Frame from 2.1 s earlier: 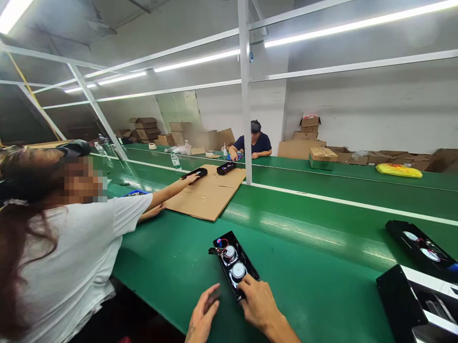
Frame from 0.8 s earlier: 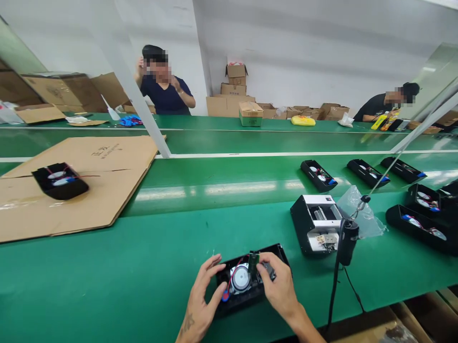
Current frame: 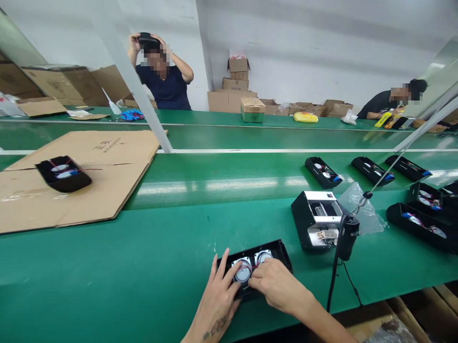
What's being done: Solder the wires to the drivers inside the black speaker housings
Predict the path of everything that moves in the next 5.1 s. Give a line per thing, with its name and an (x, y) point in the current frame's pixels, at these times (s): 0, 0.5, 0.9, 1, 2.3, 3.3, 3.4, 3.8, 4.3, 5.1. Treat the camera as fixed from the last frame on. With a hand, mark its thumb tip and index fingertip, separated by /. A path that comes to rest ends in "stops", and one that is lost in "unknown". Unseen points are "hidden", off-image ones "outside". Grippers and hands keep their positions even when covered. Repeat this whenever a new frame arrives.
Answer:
black speaker housing with two drivers: (253, 270) (254, 267) (253, 254) (252, 252) (255, 255) (256, 262) (260, 259) (262, 260) stops
black corded electric screwdriver: (348, 237) (348, 237) (348, 237) (348, 237) (348, 237) (383, 249) (394, 239) (347, 232) (348, 265) (358, 265)
left hand: (232, 290)/(241, 284) (238, 287)/(246, 284) (241, 277)/(236, 268) (242, 269)/(233, 260) (243, 279)/(239, 272) (252, 284)/(245, 284) (255, 283)/(249, 281) (257, 284)/(251, 280) (257, 285)/(251, 282) (258, 287)/(255, 282)
right hand: (258, 286)/(254, 290) (258, 300)/(248, 286) (249, 271)/(242, 257) (246, 267)/(242, 253) (252, 270)/(240, 254) (358, 235)/(362, 236) (364, 224)/(371, 226) (328, 230)/(335, 230) (312, 259)/(321, 252) unknown

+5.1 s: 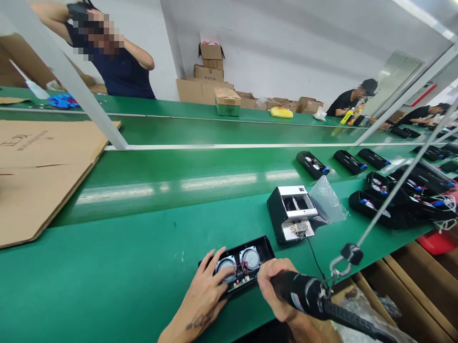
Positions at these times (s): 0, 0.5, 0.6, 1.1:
black corded electric screwdriver: (324, 263) (330, 262) (360, 239) (331, 238)

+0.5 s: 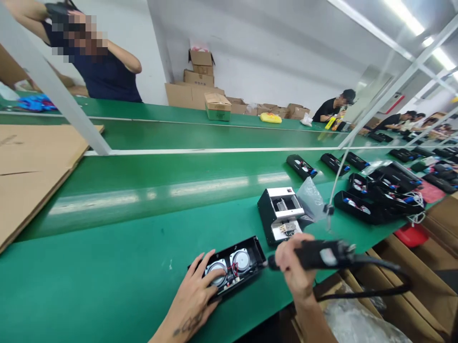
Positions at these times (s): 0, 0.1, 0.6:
black corded electric screwdriver: (312, 255) (338, 233) (315, 234)
right hand: (298, 235)/(307, 232) (309, 221)/(319, 220) (295, 224)/(303, 223)

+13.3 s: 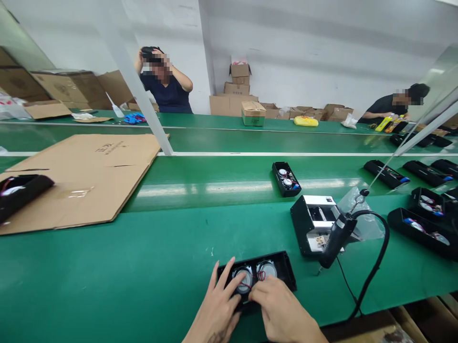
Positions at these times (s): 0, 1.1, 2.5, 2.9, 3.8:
black speaker housing with two drivers: (255, 279) (253, 261) (255, 275) (259, 267) (262, 267)
black corded electric screwdriver: (338, 239) (338, 239) (344, 256) (401, 248) (347, 233)
left hand: (242, 308)/(241, 301) (242, 279)/(242, 261) (248, 305)/(239, 297) (254, 291)/(247, 287) (253, 289)/(251, 283)
right hand: (261, 308)/(249, 307) (250, 275)/(241, 260) (323, 245)/(330, 242) (364, 228)/(371, 234) (324, 231)/(333, 230)

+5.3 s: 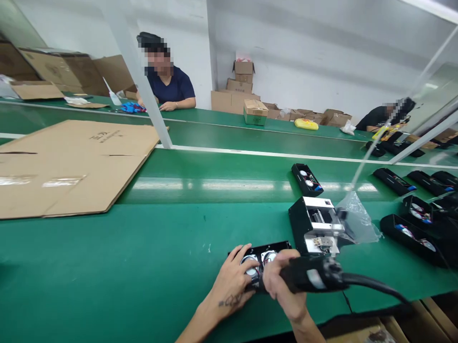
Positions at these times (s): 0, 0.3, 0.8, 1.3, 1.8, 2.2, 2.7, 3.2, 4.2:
black speaker housing with two drivers: (260, 264) (262, 265) (260, 264) (259, 264) (261, 266) (261, 266) (263, 265) (260, 247) (265, 255)
black corded electric screwdriver: (306, 274) (340, 281) (442, 283) (376, 257) (346, 255) (335, 242) stops
left hand: (258, 291)/(256, 282) (257, 293)/(250, 287) (252, 288)/(249, 283) (250, 284)/(248, 281) (252, 291)/(250, 287) (254, 294)/(251, 287) (254, 292)/(252, 287) (253, 258)/(242, 249) (252, 282)/(248, 273)
right hand: (270, 271)/(273, 261) (309, 270)/(314, 261) (421, 256)/(414, 245) (352, 245)/(357, 240) (325, 246)/(331, 243) (275, 291)/(271, 277) (271, 282)/(257, 272) (254, 257)/(252, 242) (257, 277)/(248, 263)

